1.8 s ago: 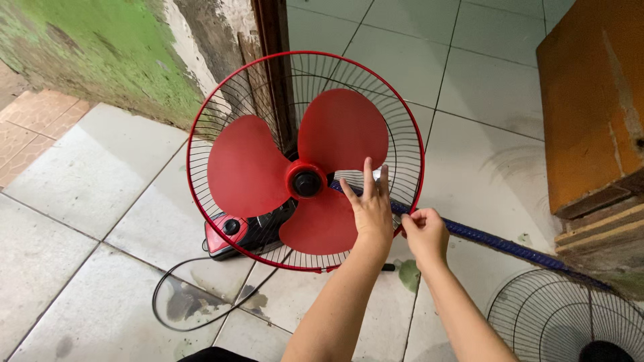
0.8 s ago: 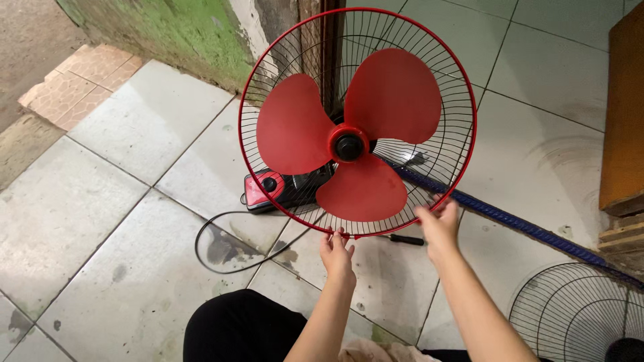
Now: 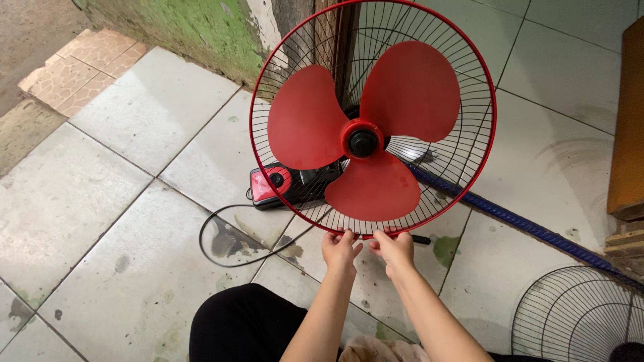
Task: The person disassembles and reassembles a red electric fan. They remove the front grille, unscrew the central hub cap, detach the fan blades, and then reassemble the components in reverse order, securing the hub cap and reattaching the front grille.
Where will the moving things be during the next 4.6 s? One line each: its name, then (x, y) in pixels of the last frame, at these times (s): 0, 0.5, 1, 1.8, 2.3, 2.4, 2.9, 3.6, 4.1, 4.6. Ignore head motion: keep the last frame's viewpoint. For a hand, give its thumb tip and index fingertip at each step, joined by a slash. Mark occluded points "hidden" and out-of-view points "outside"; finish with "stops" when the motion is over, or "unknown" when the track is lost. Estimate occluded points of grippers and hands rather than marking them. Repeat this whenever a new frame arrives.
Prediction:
red plastic rim ring: (372, 117) (378, 115) (381, 119) (347, 127) (343, 138) (353, 128) (561, 122) (485, 217) (480, 236) (474, 236)
electric fan with red blades: (364, 135) (367, 133) (365, 134) (366, 130) (358, 138) (358, 137) (352, 127) stops
left hand: (350, 231)/(344, 229) (343, 230)/(334, 229) (328, 227)/(326, 231) (297, 208)/(292, 207) (298, 217)/(295, 213) (306, 214)/(302, 209) (429, 199)/(420, 189) (416, 245)/(408, 236) (416, 254)/(404, 245) (411, 253)/(393, 240)
right hand: (376, 233)/(378, 233) (375, 232)/(378, 232) (372, 235)/(376, 234) (481, 182)/(476, 173) (443, 180)/(442, 170) (453, 173)/(449, 169) (619, 220)/(615, 217) (558, 277)/(563, 270) (547, 296)/(560, 293) (541, 298)/(561, 295)

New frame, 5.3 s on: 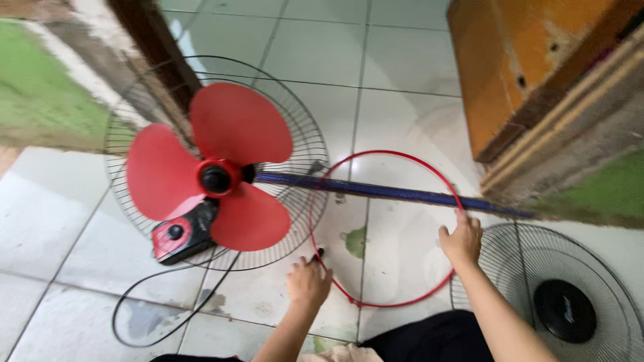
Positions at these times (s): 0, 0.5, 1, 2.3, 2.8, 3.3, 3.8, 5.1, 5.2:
black hub cap: (214, 179) (214, 179) (215, 181) (235, 170) (231, 168) (229, 177) (277, 182) (376, 242) (375, 243)
electric fan with red blades: (215, 171) (227, 168) (236, 166) (233, 159) (236, 158) (233, 160) (220, 160) stops
black-handled screwdriver: (317, 256) (307, 270) stops
left hand: (333, 268)/(317, 259) (239, 198)/(188, 162) (230, 197)/(200, 166) (226, 185)/(202, 155) (235, 191)/(199, 162) (237, 191)/(206, 155) (273, 199)/(261, 171) (361, 246)/(359, 244) (357, 249)/(362, 238)
right hand: (440, 226)/(455, 208) (254, 186)/(243, 171) (220, 195)/(203, 181) (237, 191)/(254, 182) (256, 185)/(252, 181) (235, 189)/(223, 163) (278, 195)/(285, 168) (374, 250)/(379, 235) (375, 249)/(379, 236)

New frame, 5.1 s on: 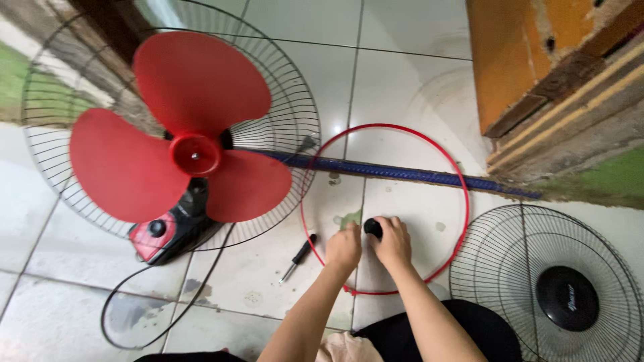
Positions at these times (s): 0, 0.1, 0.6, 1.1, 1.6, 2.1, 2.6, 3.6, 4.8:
black hub cap: (373, 227) (373, 228) (286, 173) (198, 162) (185, 167) (192, 160) (189, 160) (189, 161) (183, 167)
left hand: (357, 232)/(355, 230) (353, 236)/(358, 224) (276, 192)/(262, 160) (203, 177)/(156, 142) (204, 176)/(165, 144) (208, 180)/(163, 144) (203, 179)/(161, 145) (207, 181)/(167, 147) (210, 178)/(163, 148)
right hand: (371, 236)/(376, 220) (372, 235)/(376, 220) (283, 188)/(288, 164) (196, 176)/(186, 153) (198, 174)/(166, 165) (223, 164)/(198, 132) (192, 174)/(187, 141) (198, 174)/(174, 162) (209, 176)/(172, 153)

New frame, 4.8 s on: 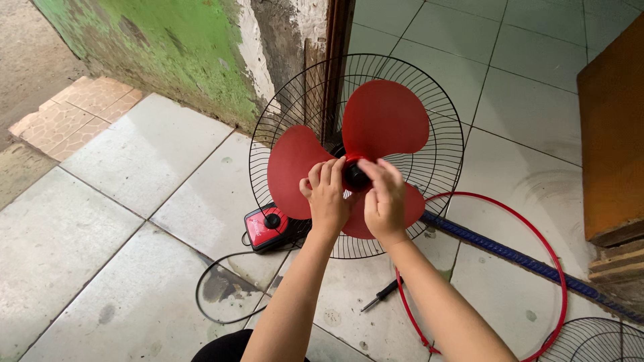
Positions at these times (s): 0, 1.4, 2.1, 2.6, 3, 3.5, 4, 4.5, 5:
red plastic rim ring: (480, 280) (480, 280) (449, 283) (522, 291) (534, 257) (408, 191) (368, 171) (359, 163) (362, 164)
left hand: (356, 192)/(341, 158) (494, 215)/(514, 197) (443, 209)/(442, 198) (487, 199)/(497, 191) (476, 154)/(492, 145) (325, 85)/(327, 73) (273, 92)/(277, 82) (273, 93)/(277, 84) (274, 96)/(278, 87)
right hand: (375, 189)/(363, 164) (506, 207)/(509, 190) (531, 255)/(536, 242) (616, 240)/(618, 232) (634, 187)/(634, 177) (494, 91)/(495, 82) (428, 65)/(424, 60) (425, 67)/(421, 60) (438, 82)/(436, 75)

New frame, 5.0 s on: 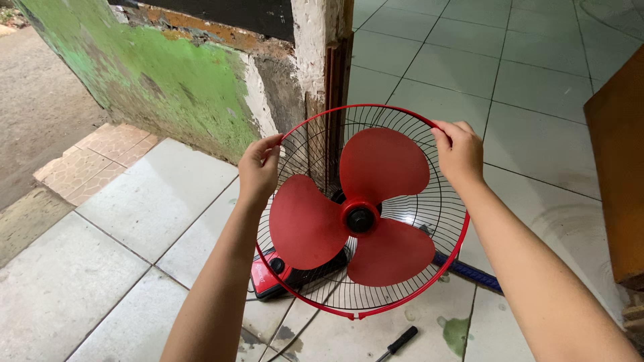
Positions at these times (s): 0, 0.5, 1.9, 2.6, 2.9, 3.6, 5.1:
red plastic rim ring: (363, 210) (362, 210) (356, 204) (356, 199) (358, 194) (370, 186) (313, 196)
left hand: (278, 147)/(282, 138) (277, 149)/(281, 139) (273, 152)/(275, 143) (271, 153)/(274, 142) (269, 156)/(272, 144) (263, 236)/(258, 222) (578, 303)/(600, 268)
right hand: (435, 129)/(433, 122) (444, 145)/(439, 130) (453, 249)/(455, 245) (434, 273)/(432, 272) (414, 291)/(414, 292) (387, 300)/(389, 296) (564, 345)/(572, 332)

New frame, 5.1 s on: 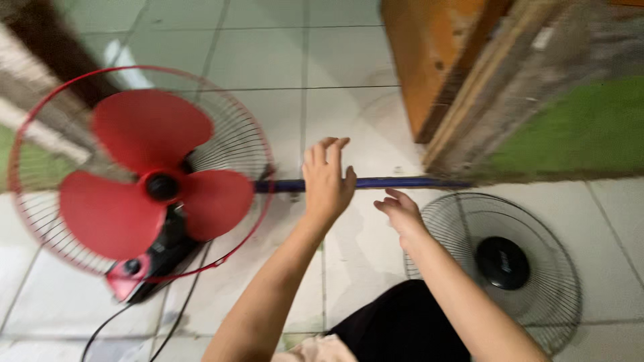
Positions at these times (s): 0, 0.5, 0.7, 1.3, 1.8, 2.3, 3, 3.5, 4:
black wire front grille: (496, 266) (490, 255) (482, 256) (480, 254) (474, 198) (340, 127) (83, 184) (97, 190) (108, 188)
left hand: (348, 171)/(345, 139) (462, 212)/(452, 182) (452, 220)/(433, 191) (442, 216)/(415, 195) (407, 179)/(382, 152) (259, 136)/(220, 106) (56, 231)/(20, 217) (74, 241)/(43, 234) (76, 239)/(46, 235)
right hand: (377, 204)/(386, 192) (514, 229)/(529, 224) (540, 248)/(562, 255) (555, 254)/(565, 266) (551, 198)/(578, 195) (445, 91)/(475, 69) (218, 105)/(238, 68) (211, 120)/(225, 86) (217, 122)/(234, 91)

